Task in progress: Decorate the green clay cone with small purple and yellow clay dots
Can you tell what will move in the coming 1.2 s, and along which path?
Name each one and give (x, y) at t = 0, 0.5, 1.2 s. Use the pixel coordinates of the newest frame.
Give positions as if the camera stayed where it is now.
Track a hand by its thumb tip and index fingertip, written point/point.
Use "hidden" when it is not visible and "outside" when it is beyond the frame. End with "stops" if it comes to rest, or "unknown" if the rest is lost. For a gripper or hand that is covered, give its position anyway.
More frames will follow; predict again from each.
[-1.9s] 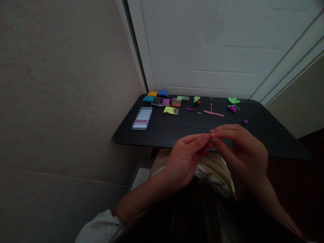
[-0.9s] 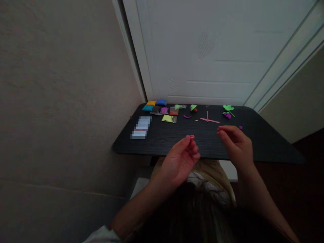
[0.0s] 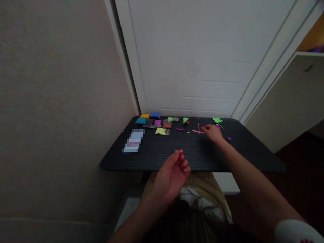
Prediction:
right hand: (203, 130)/(204, 129) (199, 128)/(202, 127) (203, 117)/(201, 116)

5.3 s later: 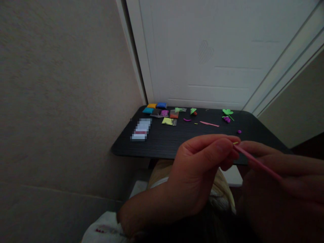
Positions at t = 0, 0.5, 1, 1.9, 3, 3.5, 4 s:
pink spatula-tipped sculpting tool: hidden (269, 172) (294, 160) (268, 150) (276, 149) (271, 154) (295, 155)
small purple and yellow clay piece: (235, 144) (234, 145) (223, 135) (227, 145) (248, 159) (232, 152) (227, 148)
left hand: (228, 138)/(236, 142) (228, 140)/(236, 143) (214, 134)/(222, 134) (221, 142)/(227, 140) (233, 157)/(239, 156) (228, 151)/(229, 153) (225, 147)/(228, 147)

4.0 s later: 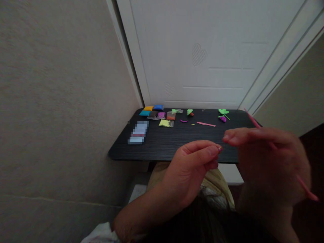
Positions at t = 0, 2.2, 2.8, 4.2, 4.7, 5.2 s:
pink spatula-tipped sculpting tool: (278, 153) (251, 184) (252, 184) (259, 172) (255, 174) (252, 175)
small purple and yellow clay piece: (219, 148) (218, 167) (219, 169) (214, 158) (212, 154) (214, 156)
left hand: (217, 148)/(220, 147) (219, 169)/(220, 169) (220, 171)/(221, 170) (214, 160)/(217, 160) (210, 154)/(212, 155) (214, 159)/(216, 158)
right hand: (270, 149)/(253, 134) (272, 186)/(240, 202) (263, 172)/(238, 201) (300, 178)/(263, 179) unknown

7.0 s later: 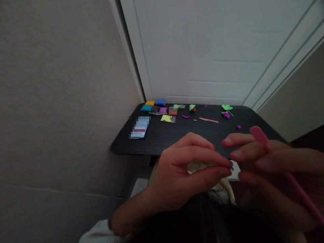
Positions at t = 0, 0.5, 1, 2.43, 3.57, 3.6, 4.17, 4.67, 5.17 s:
pink spatula-tipped sculpting tool: (289, 175) (282, 181) (276, 178) (271, 169) (274, 192) (274, 192) (278, 194) (279, 179) (276, 188)
small purple and yellow clay piece: (231, 170) (229, 173) (226, 168) (225, 169) (222, 169) (222, 169) (221, 170) (220, 172) (218, 170)
left hand: (230, 174)/(241, 168) (227, 175)/(233, 171) (226, 170)/(228, 162) (225, 174)/(232, 168) (222, 171)/(227, 168) (222, 171)/(227, 168) (219, 173)/(226, 169) (220, 175)/(226, 171) (218, 173)/(224, 169)
right hand: (233, 183)/(258, 165) (229, 178)/(256, 172) (230, 172)/(250, 172) (297, 202)/(273, 189) (286, 202)/(269, 192) (286, 204)/(270, 194) (241, 192)/(271, 188) (255, 191)/(268, 177) (266, 198)/(264, 188)

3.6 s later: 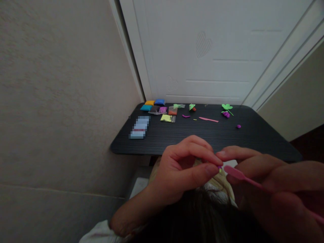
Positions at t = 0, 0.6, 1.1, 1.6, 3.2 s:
pink spatula-tipped sculpting tool: (271, 192) (275, 194) (275, 179) (272, 188) (271, 188)
small purple and yellow clay piece: (220, 169) (219, 170) (218, 172) (216, 170) (215, 162)
left hand: (220, 171)/(225, 168) (217, 173)/(223, 169) (218, 174)/(224, 171) (216, 172)/(222, 169) (214, 166)/(219, 162)
right hand: (282, 204)/(267, 193) (239, 191)/(267, 188) (253, 190)/(265, 177) (263, 198)/(260, 188) (262, 190)/(240, 179)

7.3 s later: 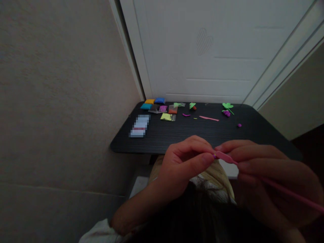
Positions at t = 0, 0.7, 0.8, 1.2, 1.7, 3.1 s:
right hand: (237, 181)/(236, 172) (249, 185)/(235, 181) (250, 180)/(238, 179) (247, 182)/(240, 183) (236, 180)/(234, 176) (241, 177)/(243, 173)

